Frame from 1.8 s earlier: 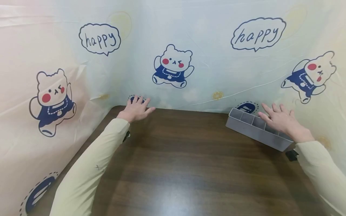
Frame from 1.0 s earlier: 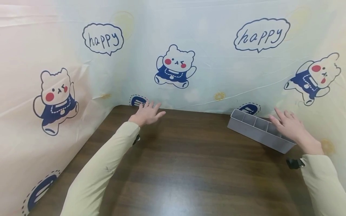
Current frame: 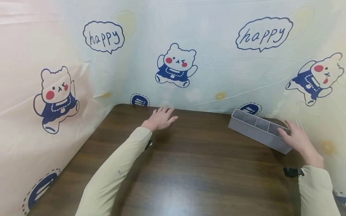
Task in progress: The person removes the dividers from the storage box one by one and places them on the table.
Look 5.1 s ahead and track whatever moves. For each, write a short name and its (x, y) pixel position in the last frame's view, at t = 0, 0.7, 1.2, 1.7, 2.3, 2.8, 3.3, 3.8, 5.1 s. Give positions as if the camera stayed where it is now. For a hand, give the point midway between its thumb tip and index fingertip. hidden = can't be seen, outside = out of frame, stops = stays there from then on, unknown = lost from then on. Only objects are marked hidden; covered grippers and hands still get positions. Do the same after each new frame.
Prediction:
gray plastic divider: (244, 117) (244, 117) (244, 117) (243, 118) (242, 119) (241, 121) (241, 123) (241, 124) (240, 127)
left hand: (170, 113) (181, 112) (190, 113) (198, 115) (206, 120) (211, 121) (215, 122) (220, 123) (223, 123)
right hand: (279, 123) (285, 127) (293, 132) (293, 134) (292, 133) (291, 131) (289, 131) (289, 131) (286, 131)

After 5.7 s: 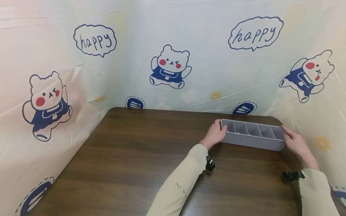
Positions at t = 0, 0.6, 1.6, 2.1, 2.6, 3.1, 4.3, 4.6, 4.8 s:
gray storage box: (252, 134) (251, 134) (248, 134) (247, 134) (245, 133) (243, 133) (236, 133) stops
gray plastic divider: (235, 126) (233, 126) (230, 126) (228, 126) (226, 126) (225, 126) (219, 125) stops
left hand: (218, 123) (217, 123) (213, 124) (211, 124) (210, 123) (208, 123) (202, 123) stops
right hand: (280, 129) (278, 128) (274, 128) (272, 128) (270, 127) (268, 127) (262, 126) stops

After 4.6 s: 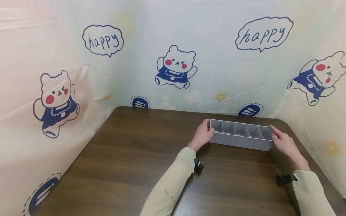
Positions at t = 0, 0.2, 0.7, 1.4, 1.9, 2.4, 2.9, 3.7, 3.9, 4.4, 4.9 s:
gray storage box: (241, 134) (241, 135) (238, 135) (236, 134) (233, 134) (231, 133) (229, 132) (226, 132) (225, 132) (223, 131) (221, 131)
gray plastic divider: (223, 127) (222, 127) (220, 127) (218, 126) (215, 125) (214, 125) (211, 124) (208, 124) (208, 124) (206, 123) (204, 123)
left hand: (206, 124) (205, 124) (204, 124) (201, 123) (198, 123) (197, 123) (195, 122) (192, 121) (192, 121) (189, 121) (187, 121)
right hand: (267, 129) (266, 129) (265, 129) (262, 128) (259, 128) (257, 128) (255, 127) (252, 125) (251, 125) (248, 125) (246, 124)

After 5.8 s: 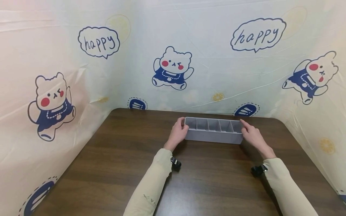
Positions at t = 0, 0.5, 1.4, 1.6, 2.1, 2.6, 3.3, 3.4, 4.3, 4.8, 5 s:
gray storage box: (214, 130) (211, 130) (207, 129) (206, 129) (204, 129) stops
gray plastic divider: (196, 124) (194, 123) (189, 123) (189, 123) (187, 123) (185, 122) stops
left hand: (181, 121) (178, 121) (173, 121) (173, 121) (171, 121) (169, 121) (169, 121) (169, 121) (170, 118) (174, 115) (175, 115)
right hand: (238, 123) (235, 123) (230, 122) (229, 122) (227, 122) stops

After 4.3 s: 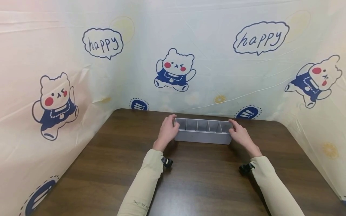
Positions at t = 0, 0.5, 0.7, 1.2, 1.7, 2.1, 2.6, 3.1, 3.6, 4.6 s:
left hand: (172, 119) (176, 116) (177, 116) (181, 116) (183, 117) (182, 120) (183, 120) (182, 125) (181, 127) (184, 124)

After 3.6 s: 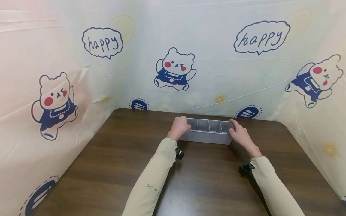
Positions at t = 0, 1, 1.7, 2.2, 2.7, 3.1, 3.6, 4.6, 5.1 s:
gray plastic divider: (187, 121) (187, 121) (187, 121) (187, 121) (188, 120) (188, 119) (187, 118) (187, 117) (190, 114)
left hand: (182, 127) (184, 124) (184, 121) (184, 120) (184, 119) (184, 118) (183, 117) (184, 116) (187, 115)

